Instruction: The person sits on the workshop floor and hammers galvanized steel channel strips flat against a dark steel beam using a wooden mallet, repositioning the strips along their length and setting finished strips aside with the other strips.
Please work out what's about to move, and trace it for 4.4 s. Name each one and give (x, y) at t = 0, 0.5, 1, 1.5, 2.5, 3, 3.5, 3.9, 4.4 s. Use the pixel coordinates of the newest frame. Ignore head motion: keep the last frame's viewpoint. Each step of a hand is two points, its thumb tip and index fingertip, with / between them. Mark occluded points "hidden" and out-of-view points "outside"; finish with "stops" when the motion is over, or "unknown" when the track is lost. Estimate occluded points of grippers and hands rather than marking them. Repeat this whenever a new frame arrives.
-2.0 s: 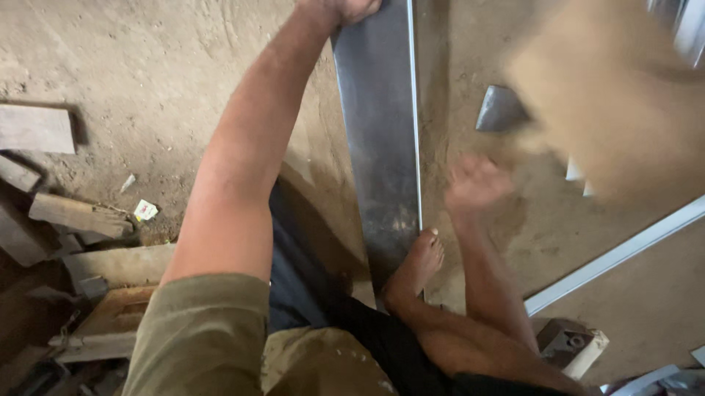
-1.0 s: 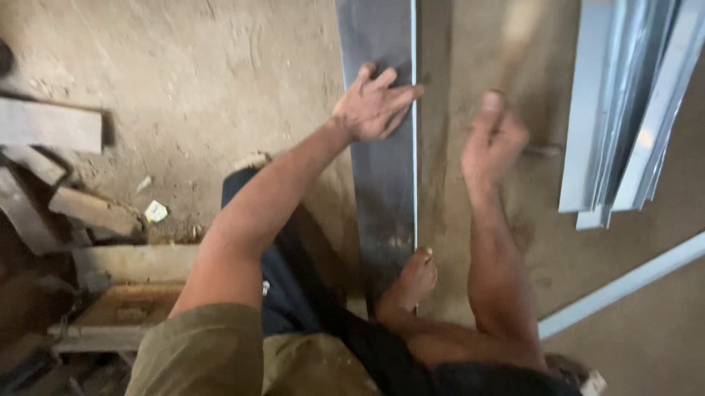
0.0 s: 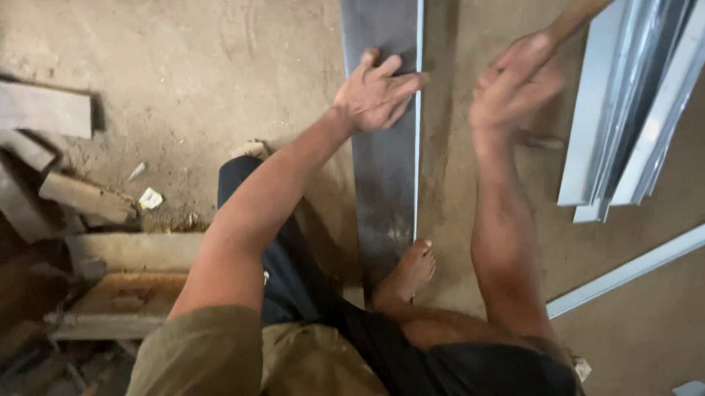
wooden mallet: (575, 19) outside (477, 107) (477, 107) (477, 107) (482, 81) (484, 56) outside outside
galvanized steel channel strip: (419, 116) (416, 100) (411, 117) (434, 130) (396, 106) (400, 4) outside outside outside
left hand: (407, 99)/(428, 75) (401, 102)/(426, 74) (403, 130)/(422, 109) (469, 89)/(482, 52) (428, 61)/outside unknown
right hand: (528, 28)/(501, 53) outside/(477, 31) (430, 272)/(427, 262) (446, 270)/(445, 264) (395, 212)/(423, 182) (461, 130)/(493, 111) (472, 89)/(483, 88) outside outside

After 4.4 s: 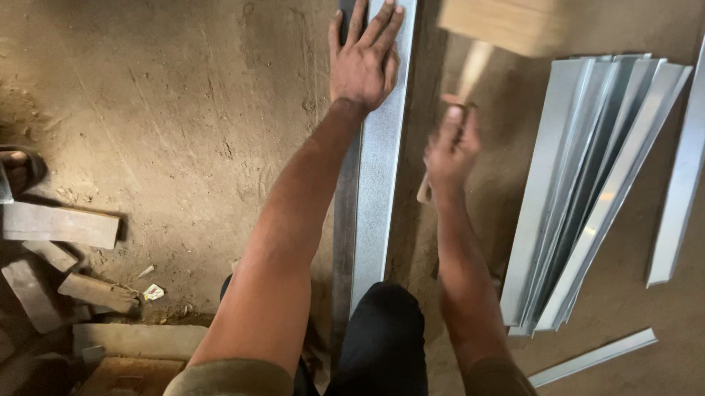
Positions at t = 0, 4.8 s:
wooden mallet: (496, 27) (396, 353)
right hand: (453, 106)/(439, 98) outside

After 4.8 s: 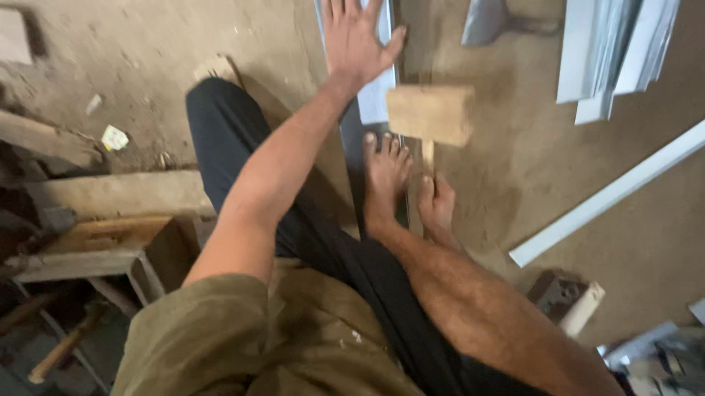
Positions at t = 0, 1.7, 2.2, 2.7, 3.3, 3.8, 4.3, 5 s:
wooden mallet: (430, 123) (458, 99) stops
galvanized steel channel strip: hidden (348, 30) outside outside outside outside outside outside
long thin metal wire rod: hidden (511, 195) (498, 173) (442, 183) (377, 196) stops
right hand: (435, 179)/(434, 175) (479, 134)/(471, 147) (423, 120)/(455, 100) (387, 133)/(394, 113) (377, 118)/(384, 110) (383, 144)/(388, 139) stops

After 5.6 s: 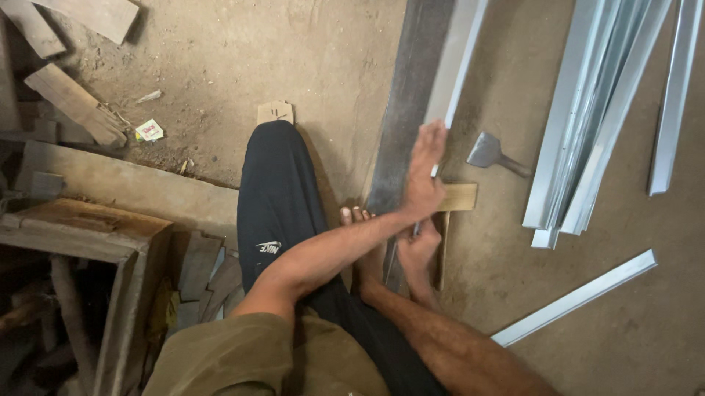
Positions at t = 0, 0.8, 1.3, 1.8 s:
galvanized steel channel strip: (451, 88) (434, 85) (436, 81) (436, 78)
left hand: (426, 175)/(438, 128) (422, 172)/(424, 126) (448, 91)/(441, 61) (447, 89)/(439, 59)

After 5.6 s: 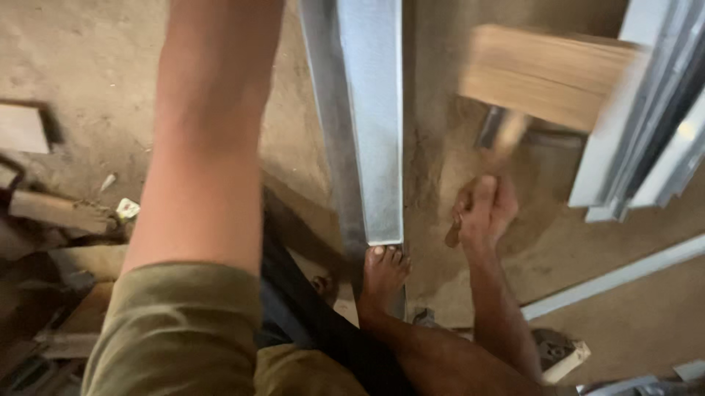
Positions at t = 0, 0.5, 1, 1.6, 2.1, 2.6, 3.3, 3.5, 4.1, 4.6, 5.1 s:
wooden mallet: (542, 88) (458, 134) (464, 173) (464, 165) stops
galvanized steel channel strip: hidden hidden hidden hidden hidden hidden (385, 109) (415, 172) (424, 205) (533, 393) outside
long thin metal wire rod: hidden hidden hidden hidden hidden hidden hidden (381, 20) outside (413, 160) (369, 197)
right hand: (481, 182)/(470, 187) (452, 220)/(446, 223) (431, 243)/(463, 231) (381, 265)/(386, 252) (384, 274)/(389, 270) (386, 269)/(390, 262) (409, 259)/(429, 237) (338, 268)/(328, 250) (337, 245)/(325, 226) (334, 270)/(327, 253) (578, 340)/(610, 329)

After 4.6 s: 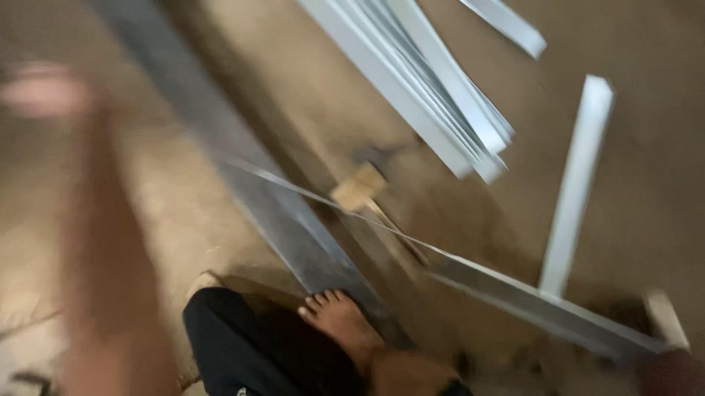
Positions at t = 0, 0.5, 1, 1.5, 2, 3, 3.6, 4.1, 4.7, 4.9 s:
wooden mallet: (361, 191) (361, 191) (361, 191) (361, 191) (361, 191) (361, 191) (340, 171) (186, 40) (184, 32) (188, 46)
galvanized steel channel strip: (545, 308) (635, 244) (571, 216) (571, 216) (571, 216) (571, 216) (571, 216) hidden hidden hidden
galvanized steel channel strip: (441, 61) (441, 61) (414, 35) (293, 106) (207, 154) (207, 154) (223, 158) (206, 141) (211, 143) (215, 145)
long thin metal wire rod: (319, 198) (309, 240) (260, 137) (238, 173) (242, 186) (267, 182) (245, 152) (232, 141) (237, 144) (240, 146)
left hand: (77, 55)/(82, 65) (128, 40)/(132, 57) (258, 137)/(273, 139) (243, 181)/(257, 178) (232, 173)/(232, 174) (238, 147)/(222, 140) (214, 118)/(193, 101) (215, 113)/(186, 91) (222, 117)/(194, 93) (224, 114)/(195, 93)
right hand: (313, 314)/(301, 303) (512, 228)/(523, 204) (438, 116)/(475, 85) (345, 183)/(342, 161) (325, 268)/(325, 237) (311, 290)/(339, 272) (359, 211)/(368, 203) (171, 55)/(169, 39) (157, 36)/(154, 19) (175, 60)/(174, 43)

